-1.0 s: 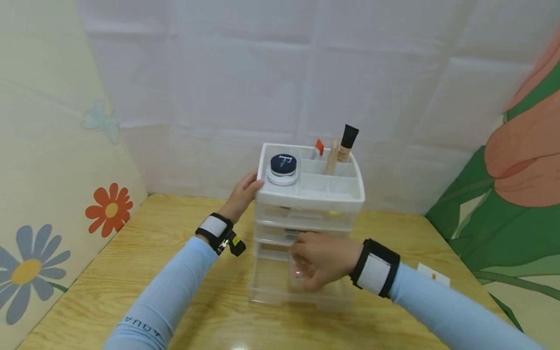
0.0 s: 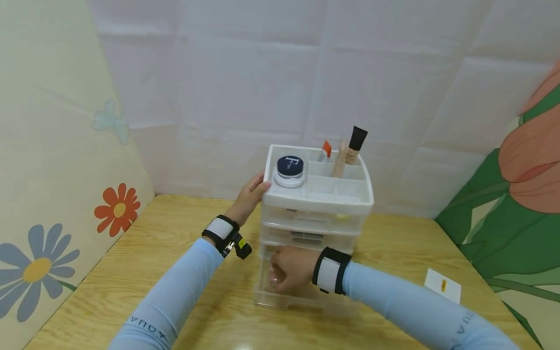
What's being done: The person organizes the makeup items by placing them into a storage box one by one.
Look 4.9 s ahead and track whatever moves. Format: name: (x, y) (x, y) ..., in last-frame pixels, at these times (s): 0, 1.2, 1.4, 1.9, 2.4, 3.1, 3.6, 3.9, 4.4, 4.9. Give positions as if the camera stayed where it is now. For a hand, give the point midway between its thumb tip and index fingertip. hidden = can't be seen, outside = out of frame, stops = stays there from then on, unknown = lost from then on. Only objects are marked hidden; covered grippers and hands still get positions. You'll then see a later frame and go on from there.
right hand: (289, 284) (283, 291) (284, 289) (308, 269) (376, 266) (433, 275) (439, 280) (442, 282) (443, 283) (439, 279)

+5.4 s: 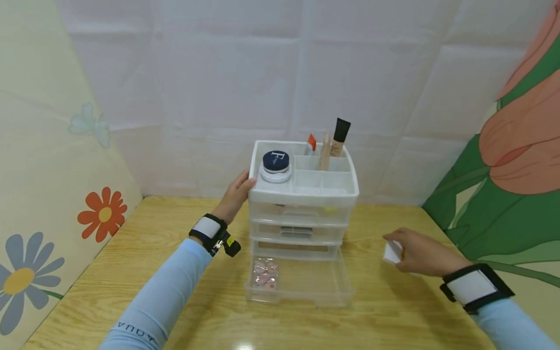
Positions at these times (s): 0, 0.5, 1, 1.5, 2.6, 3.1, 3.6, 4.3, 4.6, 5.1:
white makeup case with gold label: (397, 255) (367, 253) (329, 259) (314, 268) (320, 279) (321, 279) (322, 279) (322, 277) stops
right hand: (401, 254) (369, 252) (333, 261) (320, 268) (326, 282) (326, 283) (326, 282) (328, 272) (324, 267) (313, 289)

